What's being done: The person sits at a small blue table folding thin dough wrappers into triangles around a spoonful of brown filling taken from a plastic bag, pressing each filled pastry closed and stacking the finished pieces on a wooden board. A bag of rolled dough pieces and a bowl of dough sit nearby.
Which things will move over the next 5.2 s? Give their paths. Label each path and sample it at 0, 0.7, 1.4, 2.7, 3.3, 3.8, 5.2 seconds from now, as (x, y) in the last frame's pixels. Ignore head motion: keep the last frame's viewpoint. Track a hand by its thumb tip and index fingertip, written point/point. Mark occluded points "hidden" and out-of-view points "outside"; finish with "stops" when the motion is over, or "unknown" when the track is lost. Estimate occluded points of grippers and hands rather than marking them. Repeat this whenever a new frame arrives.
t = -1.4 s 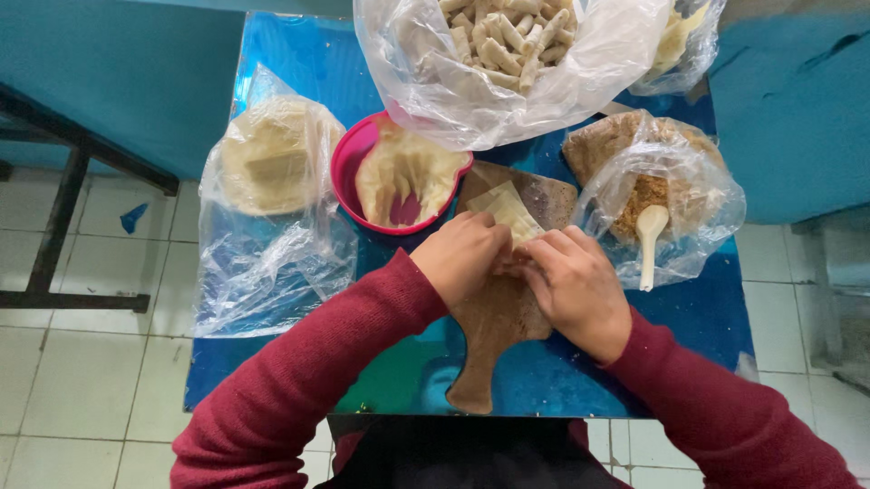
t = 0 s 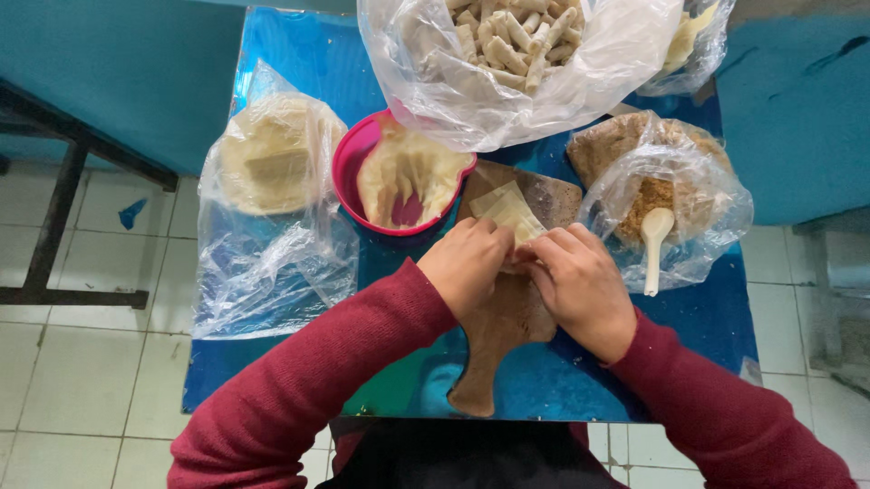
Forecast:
small rolled dough wrapper: (518, 246) (520, 244) (522, 236) (522, 212) (574, 257) hidden hidden
cream plastic spoon: (654, 242) (654, 242) (654, 242) (654, 242) (654, 242) (658, 247) (676, 209)
left hand: (486, 271)/(499, 254) (492, 260)/(501, 249) (496, 254)/(505, 242) (510, 242)/(518, 201) (576, 280)/(572, 253) (527, 131)/(530, 86) (497, 233)/(497, 158)
right hand: (529, 265)/(523, 254) (530, 256)/(526, 245) (536, 249)/(525, 238) (544, 230)/(538, 208) (615, 296)/(621, 276) (646, 303)/(648, 272) (699, 202)/(698, 211)

